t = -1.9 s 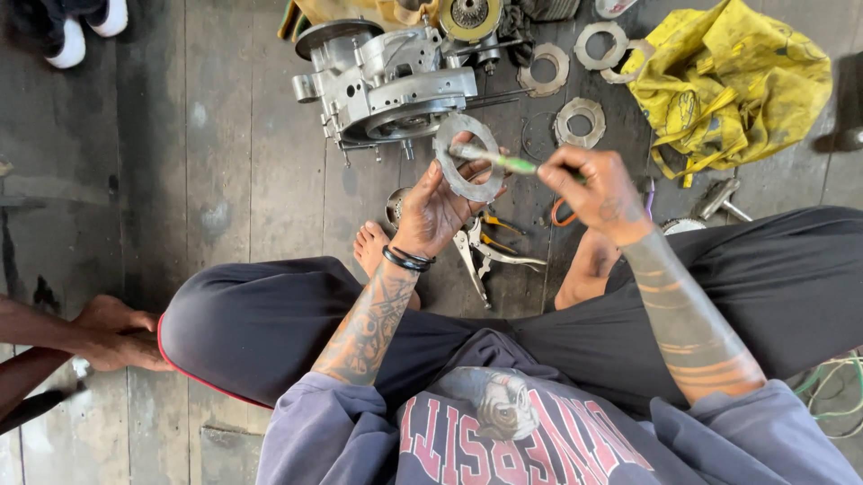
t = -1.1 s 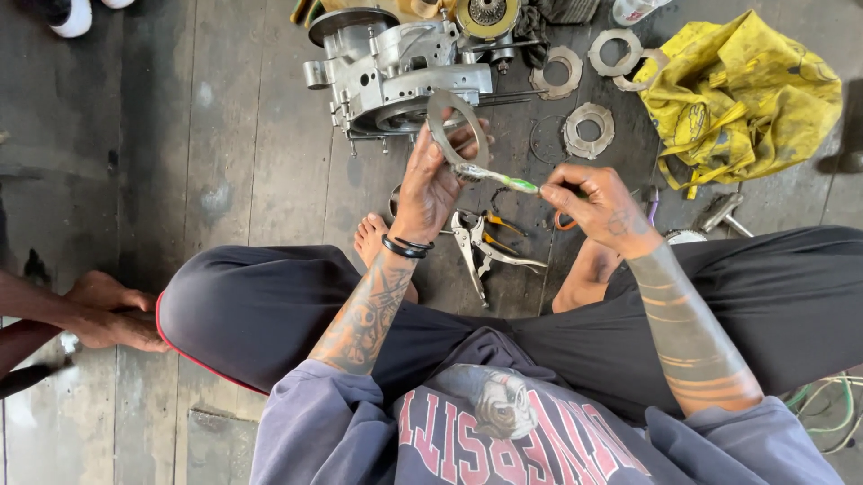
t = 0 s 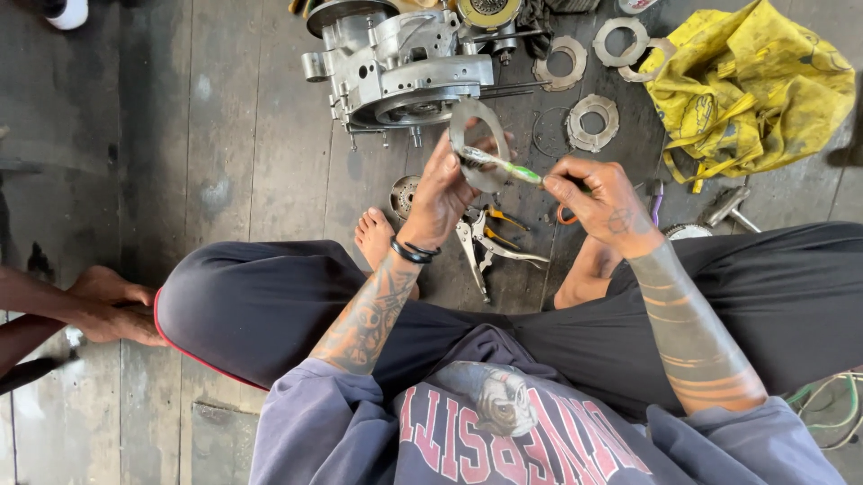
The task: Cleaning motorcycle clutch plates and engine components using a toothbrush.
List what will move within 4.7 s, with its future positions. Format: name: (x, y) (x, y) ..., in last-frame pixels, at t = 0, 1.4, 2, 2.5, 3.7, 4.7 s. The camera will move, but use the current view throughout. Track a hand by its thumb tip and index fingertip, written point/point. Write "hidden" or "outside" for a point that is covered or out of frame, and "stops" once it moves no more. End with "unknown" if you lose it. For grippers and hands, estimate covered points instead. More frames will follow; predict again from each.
metal clutch plate ring: (480, 145) (450, 133) (452, 134) (454, 136) (465, 148) (464, 147)
green and white toothbrush: (523, 172) (540, 171) (553, 166) (565, 157) (579, 142) (563, 161)
left hand: (445, 154)/(469, 113) (392, 133)/(465, 108) (390, 133)/(470, 119) (388, 134)/(473, 123) (413, 144)/(490, 139) (411, 142)/(488, 140)
right hand: (546, 184)/(551, 203) (571, 176)/(572, 189) (582, 172)/(583, 179) (591, 165)/(590, 171) (604, 150)/(606, 144) (593, 165)/(596, 158)

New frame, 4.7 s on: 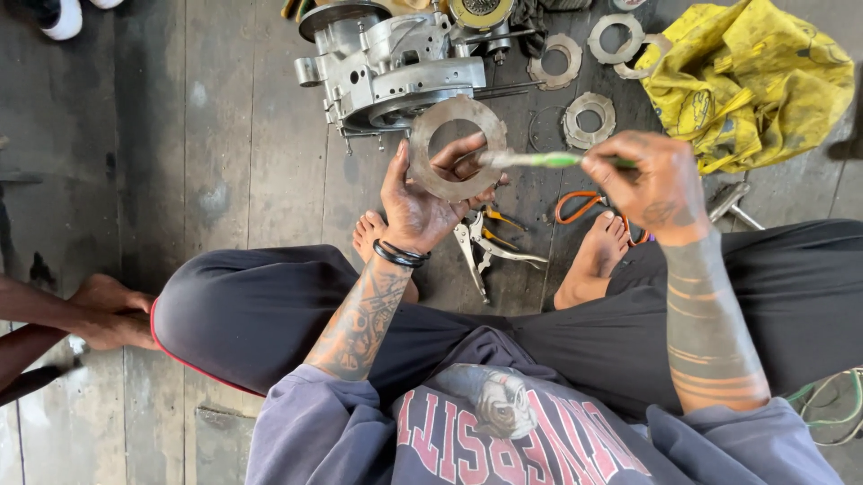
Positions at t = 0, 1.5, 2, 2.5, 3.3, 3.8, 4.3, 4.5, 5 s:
metal clutch plate ring: (457, 148) (460, 159) (471, 166) (481, 174) stops
green and white toothbrush: (557, 160) (568, 145) (566, 136) (567, 135) (554, 153) (560, 144) (566, 145) (554, 147) (572, 132)
left hand: (403, 144)/(481, 141) (400, 147)/(480, 147) (410, 153)/(489, 151) (424, 158)/(497, 151) (425, 160)/(495, 149) (422, 159)/(494, 147) (424, 160)/(496, 149) stops
right hand: (588, 164)/(591, 156) (597, 145)/(595, 150) (592, 143)/(592, 156) (591, 141)/(593, 153) (587, 145)/(588, 160) (585, 148)/(588, 160) (589, 141)/(591, 161) (580, 142)/(584, 165) (595, 133)/(595, 158)

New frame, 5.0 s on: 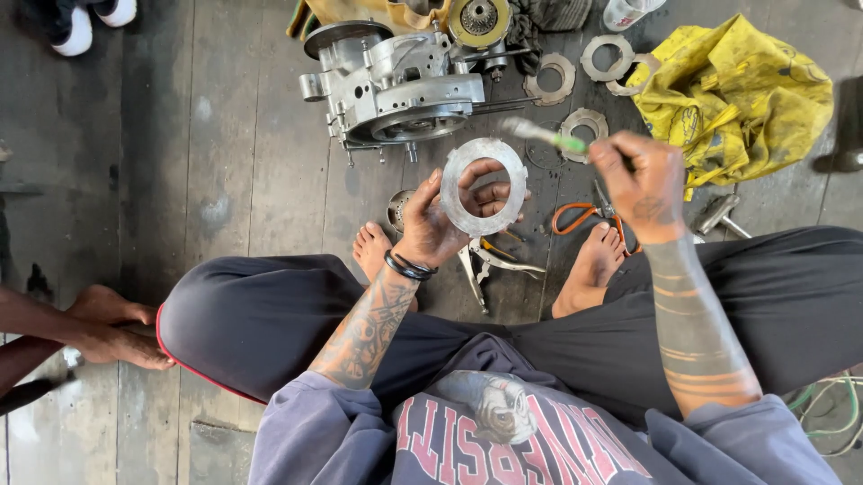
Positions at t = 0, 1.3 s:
green and white toothbrush: (569, 143) (541, 174)
left hand: (430, 170)/(498, 161) (452, 179)/(503, 174)
right hand: (591, 144)/(591, 168) (572, 171)/(575, 171)

